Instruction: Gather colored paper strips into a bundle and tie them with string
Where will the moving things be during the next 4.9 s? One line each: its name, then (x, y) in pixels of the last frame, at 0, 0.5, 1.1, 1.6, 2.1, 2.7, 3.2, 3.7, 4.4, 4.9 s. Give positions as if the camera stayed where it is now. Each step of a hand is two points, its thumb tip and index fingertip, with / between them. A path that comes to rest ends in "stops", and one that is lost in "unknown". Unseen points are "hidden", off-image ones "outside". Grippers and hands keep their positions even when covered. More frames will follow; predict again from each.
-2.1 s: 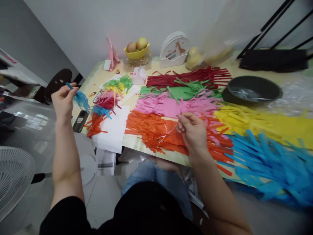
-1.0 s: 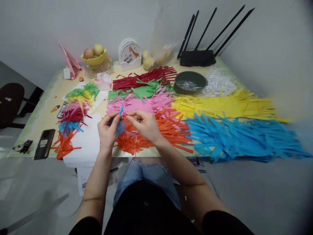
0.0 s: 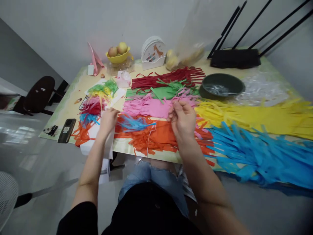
white string with needle: (156, 127) (152, 132) (153, 128) (154, 129) (155, 128) (154, 128) (157, 115) (160, 113) (157, 116) (152, 127)
dark red paper tassel: (92, 109) (112, 104) (136, 110) (139, 109) (140, 109) (133, 106) (141, 117) stops
pink paper tassel: (94, 102) (94, 102) (94, 102) (94, 102) (94, 102) (94, 102) (97, 100) (100, 98) (112, 111) (128, 120)
yellow paper tassel: (99, 95) (99, 95) (99, 95) (99, 95) (99, 95) (99, 95) (99, 95) (106, 91) (111, 102) (121, 117)
left hand: (123, 116)/(122, 118) (109, 102)/(110, 101) (140, 102)/(139, 99) (143, 102)/(142, 99) (144, 103)/(142, 101) (146, 109)/(147, 109) (110, 99)/(109, 100) (101, 92)/(101, 91) (112, 98)/(110, 97) (139, 118)/(137, 116)
right hand: (174, 103)/(174, 106) (148, 109)/(147, 109) (143, 102)/(141, 104) (146, 102)/(145, 105) (146, 103)/(145, 106) (147, 105)/(147, 105) (157, 97)/(159, 99) (158, 95)/(159, 98) (154, 98)/(155, 100) (139, 113)/(138, 113)

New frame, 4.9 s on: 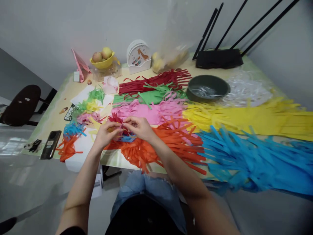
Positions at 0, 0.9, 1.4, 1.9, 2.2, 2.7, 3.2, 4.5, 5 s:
pink paper tassel: (115, 131) (119, 128) (121, 128) (122, 126) (122, 126) (123, 128) (131, 134) (130, 137) (130, 137)
yellow paper tassel: (96, 129) (96, 129) (96, 129) (96, 129) (96, 129) (96, 129) (96, 129) (123, 130) (123, 130)
left hand: (124, 130)/(122, 128) (122, 119)/(121, 116) (125, 118)/(123, 116) (124, 118)/(122, 117) (126, 121)/(125, 120) (126, 122)/(125, 122) (127, 137)/(128, 135) (129, 120)/(124, 116) (127, 119)/(124, 116)
right hand: (123, 125)/(122, 125) (127, 121)/(126, 123) (129, 121)/(128, 123) (130, 120)/(129, 122) (129, 120)/(127, 112) (127, 123)/(125, 115) unknown

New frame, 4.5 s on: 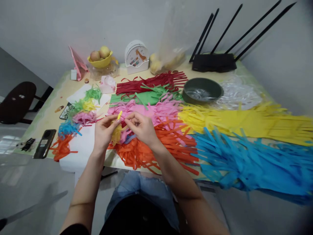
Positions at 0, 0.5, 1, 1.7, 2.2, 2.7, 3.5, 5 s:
white string with needle: (136, 142) (136, 143) (136, 143) (136, 144) (136, 129) (135, 126) (132, 152) (133, 155)
yellow paper tassel: (117, 131) (117, 130) (116, 131) (118, 131) (119, 135) (113, 141) stops
green paper tassel: (93, 95) (93, 95) (93, 95) (93, 95) (93, 95) (92, 99) (114, 128) (115, 128)
left hand: (123, 121)/(119, 117) (122, 120)/(119, 116) (121, 120)/(119, 116) (122, 123)/(122, 121) (121, 126)/(120, 129) (95, 87)/(94, 91) (117, 122)/(116, 116) (118, 126)/(117, 124)
right hand: (125, 120)/(127, 123) (126, 121)/(128, 123) (126, 121)/(128, 123) (123, 121)/(124, 119) (136, 112)/(142, 112) (135, 114)/(141, 113) (118, 124)/(120, 124) (118, 130)/(120, 118)

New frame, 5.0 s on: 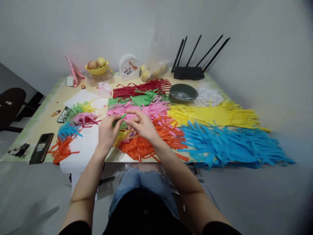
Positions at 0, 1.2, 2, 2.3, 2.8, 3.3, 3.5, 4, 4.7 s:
white string with needle: (137, 142) (136, 131) (129, 137) (124, 131) (123, 128) (123, 128) (122, 129) (131, 127) (132, 134)
green paper tassel: (121, 121) (117, 132) stops
orange paper tassel: (63, 149) (63, 149) (90, 136) (112, 136) (113, 136) (114, 136) (113, 137) (110, 135) (108, 136)
black smartphone: (42, 148) (42, 148) (42, 148) (42, 148) (42, 148) (42, 148) (42, 148) (42, 148) (35, 148)
left hand: (123, 120)/(122, 119) (126, 134)/(126, 134) (85, 132)/(85, 129) (112, 129)/(111, 123) (113, 130)/(113, 124) (115, 130)/(116, 125) (117, 131)/(117, 126) (113, 138)/(114, 136) (38, 153)/(34, 151)
right hand: (125, 121)/(124, 113) (136, 114)/(139, 115) (123, 128)/(124, 127) (119, 130)/(121, 130) (121, 129)/(122, 130) (121, 129)/(123, 129) (120, 129)/(122, 127) (135, 118)/(139, 118) (137, 120)/(140, 119)

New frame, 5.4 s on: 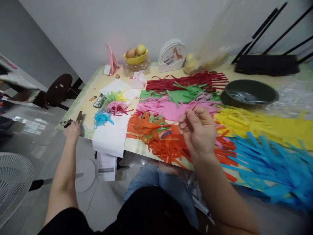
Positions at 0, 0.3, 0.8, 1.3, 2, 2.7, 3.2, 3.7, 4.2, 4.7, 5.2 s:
white string with needle: (175, 131) (175, 127) (168, 121) (156, 116) (157, 116) (185, 118) (181, 118) (175, 115) (160, 113) (161, 113) (164, 116)
blue paper tassel: (103, 118) (103, 118) (112, 113) (146, 119) (160, 120) (162, 123) stops
dark red paper tassel: (118, 110) (118, 110) (118, 110) (118, 110) (118, 110) (118, 110) (120, 107) (109, 100) (149, 121) (153, 123) (158, 125)
black smartphone: (79, 119) (85, 119) (92, 121) stops
left hand: (77, 121)/(75, 124) (90, 123)/(90, 122) (112, 109)/(112, 108) (145, 115)/(144, 108) (151, 116)/(148, 109) (145, 119)/(143, 119) (122, 105)/(121, 106) (106, 93)/(101, 91) (150, 114)/(148, 104) (152, 116)/(150, 108) (157, 125)/(158, 122)
right hand: (187, 113)/(189, 114) (184, 114)/(186, 115) (168, 117)/(167, 118) (156, 115)/(153, 116) (158, 117)/(156, 120) (191, 100)/(190, 104) (188, 104)/(186, 107) (177, 106)/(175, 110) (159, 112)/(158, 113) (162, 114)/(161, 118) (164, 114)/(163, 114)

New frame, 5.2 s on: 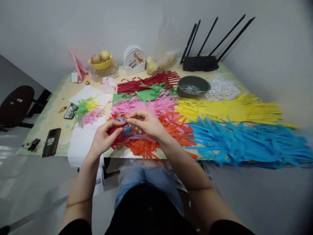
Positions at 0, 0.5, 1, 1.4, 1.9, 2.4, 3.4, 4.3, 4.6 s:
white string with needle: (127, 121) (140, 111) (123, 117) (122, 118) (124, 118) (124, 118) (126, 117) (138, 109) (135, 109)
dark red paper tassel: (117, 132) (130, 144) stops
pink paper tassel: (91, 116) (88, 119) (107, 120) (112, 126) (115, 126) (114, 126) (118, 126) stops
yellow paper tassel: (92, 104) (92, 104) (92, 104) (92, 104) (92, 104) (92, 104) (92, 104) (99, 106) (104, 103)
left hand: (124, 130)/(125, 127) (99, 116)/(100, 116) (104, 112)/(105, 110) (115, 119)/(112, 115) (118, 119)/(115, 114) (117, 119)/(115, 114) (122, 120)/(122, 118) (103, 101)/(101, 104) (105, 95)/(104, 95)
right hand: (125, 119)/(128, 119) (139, 108)/(140, 110) (123, 118)/(122, 119) (124, 120)/(122, 121) (125, 121)/(125, 124) (126, 121)/(125, 123) (123, 122)/(125, 115) (136, 105)/(139, 105) (133, 107)/(135, 107)

